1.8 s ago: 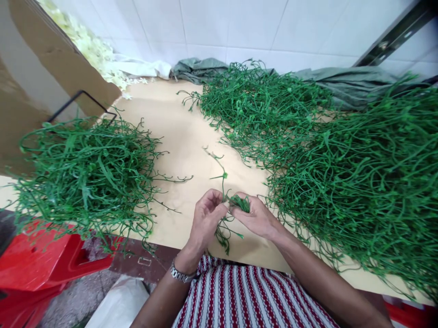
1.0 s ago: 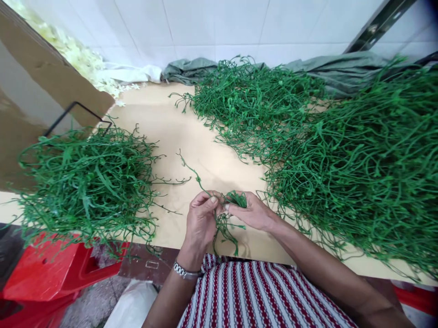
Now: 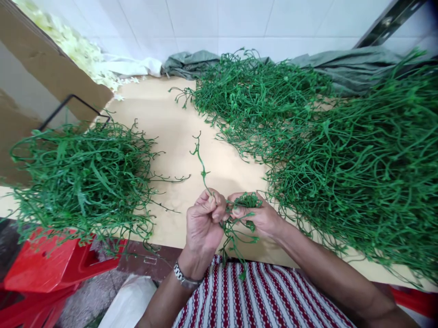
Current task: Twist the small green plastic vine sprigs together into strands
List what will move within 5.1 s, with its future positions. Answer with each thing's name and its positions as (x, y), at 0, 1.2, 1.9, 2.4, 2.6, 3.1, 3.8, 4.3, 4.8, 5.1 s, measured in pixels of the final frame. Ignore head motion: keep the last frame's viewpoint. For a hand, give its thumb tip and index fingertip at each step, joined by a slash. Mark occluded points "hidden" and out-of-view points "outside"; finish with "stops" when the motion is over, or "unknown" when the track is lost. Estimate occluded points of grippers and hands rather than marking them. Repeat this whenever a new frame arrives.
long green plastic vine stem: (209, 191) (204, 175) (206, 174) (225, 182) (224, 182) (237, 188) (239, 188) (244, 188) (235, 192) (232, 190)
bunch of small green sprigs: (248, 201) (281, 182) (241, 194) (244, 199) (244, 199) (247, 200) (250, 202) (252, 200) (248, 194) (251, 188)
left hand: (220, 199)/(215, 204) (217, 180)/(214, 188) (221, 178)/(220, 179) (229, 202)/(225, 205) (227, 201)/(222, 206) (231, 205)/(230, 207) (231, 206)/(230, 212) (236, 205)/(236, 212) (228, 208)/(225, 216) (229, 205)/(228, 207)
right hand: (230, 212)/(235, 217) (256, 180)/(252, 178) (230, 201)/(236, 205) (229, 202)/(236, 207) (230, 203)/(231, 205) (230, 212)/(229, 197) (232, 205)/(232, 207) (233, 207)/(238, 208) (252, 191)/(241, 188) (237, 195)/(237, 195)

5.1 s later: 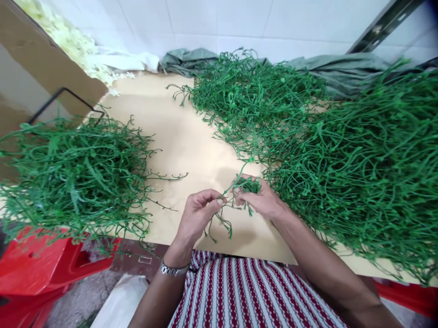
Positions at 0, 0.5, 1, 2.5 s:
long green plastic vine stem: (229, 188) (219, 184) (217, 183) (214, 176)
bunch of small green sprigs: (248, 186) (271, 181) (235, 202) (237, 193)
left hand: (226, 202)/(225, 204) (209, 199)/(209, 203) (220, 199)/(216, 195) (217, 185)/(217, 190)
right hand: (234, 192)/(234, 193) (253, 180)/(250, 184) (218, 208)/(214, 197) (221, 198)/(227, 203)

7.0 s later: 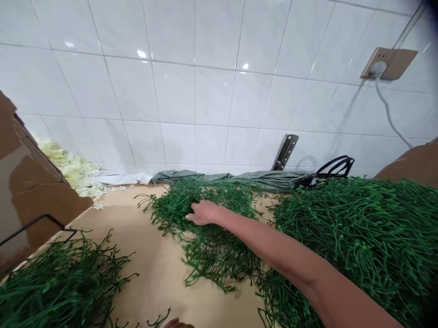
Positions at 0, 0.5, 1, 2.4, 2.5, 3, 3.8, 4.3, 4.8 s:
loose pile of small green sprigs: (209, 230) (207, 231) (212, 226) (215, 225) (216, 226) (220, 233) (219, 237) stops
bunch of small green sprigs: hidden hidden hidden hidden hidden (206, 314) outside outside outside
right hand: (189, 220)/(194, 213) (223, 180)/(223, 176) (225, 172)/(226, 170) (255, 272)/(247, 265) (253, 271)/(247, 268) (232, 293)/(224, 294) (242, 296)/(227, 292) outside outside

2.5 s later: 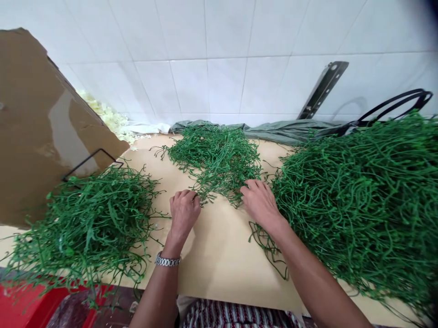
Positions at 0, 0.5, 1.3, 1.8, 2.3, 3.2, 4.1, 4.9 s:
bunch of small green sprigs: hidden (203, 207) (192, 262) (175, 270) (189, 257) (176, 229) (160, 224) (194, 226)
tangled clump of green sprigs: hidden hidden hidden hidden hidden (206, 234) (202, 285) (202, 307)
left hand: (198, 197)/(199, 199) (196, 202)/(196, 214) (176, 285)/(177, 298) (148, 285)/(158, 271) (166, 248)/(184, 236) (173, 255)/(176, 264) (157, 245)/(158, 249) (194, 240)/(194, 248)
right hand: (247, 195)/(243, 194) (226, 204)/(221, 205) (229, 200)/(219, 198) (206, 243)/(201, 247) (205, 251)/(204, 258) (206, 261)/(196, 257) (240, 231)/(221, 226) (208, 272)/(207, 277)

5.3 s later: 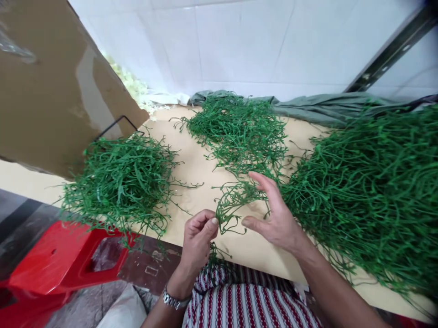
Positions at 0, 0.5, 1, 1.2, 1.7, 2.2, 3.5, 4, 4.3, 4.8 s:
bunch of small green sprigs: (234, 201) (246, 223) (252, 225) (252, 222) (247, 223) (232, 225) (216, 212) (223, 212) stops
left hand: (218, 218)/(217, 226) (230, 230)/(227, 234) (237, 226)/(234, 233) (235, 225)/(232, 236) (235, 227)/(234, 235) (226, 229)/(217, 240) (209, 214)/(210, 218) (211, 216)/(213, 216) (219, 219)/(217, 223) (224, 218)/(214, 236)
right hand: (241, 217)/(252, 173) (249, 260)/(234, 187) (242, 234)/(238, 224) (242, 230)/(240, 224) (240, 229)/(235, 226) (229, 228)/(224, 227) (217, 218)/(226, 219) (219, 218)/(216, 214) (219, 214)/(222, 218) (221, 198)/(216, 196)

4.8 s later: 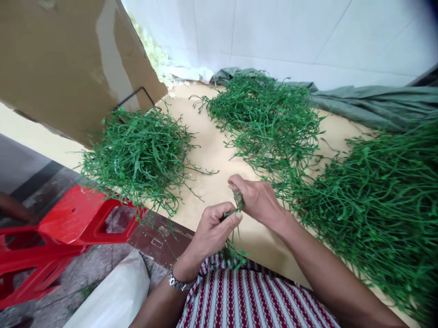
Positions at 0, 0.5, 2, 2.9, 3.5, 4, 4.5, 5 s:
bunch of small green sprigs: (237, 202) hidden (255, 205) (279, 187) (256, 198) (252, 204) (248, 207) (268, 203)
few branching green sprigs: hidden (232, 230) (239, 211) (240, 217) (238, 218) (240, 218) (237, 223) (233, 213)
left hand: (243, 212)/(229, 228) (237, 200)/(228, 218) (236, 189)/(235, 194) (238, 192)/(233, 192) (239, 190)/(234, 196) (241, 196)/(236, 197) (235, 193)/(228, 199) (226, 183)/(220, 192)
right hand: (237, 190)/(232, 186) (240, 159)/(233, 154) (241, 201)/(239, 201) (258, 184)/(248, 198) (235, 202)/(237, 203) (241, 206)/(244, 210) (235, 210)/(234, 214) (248, 203)/(246, 211)

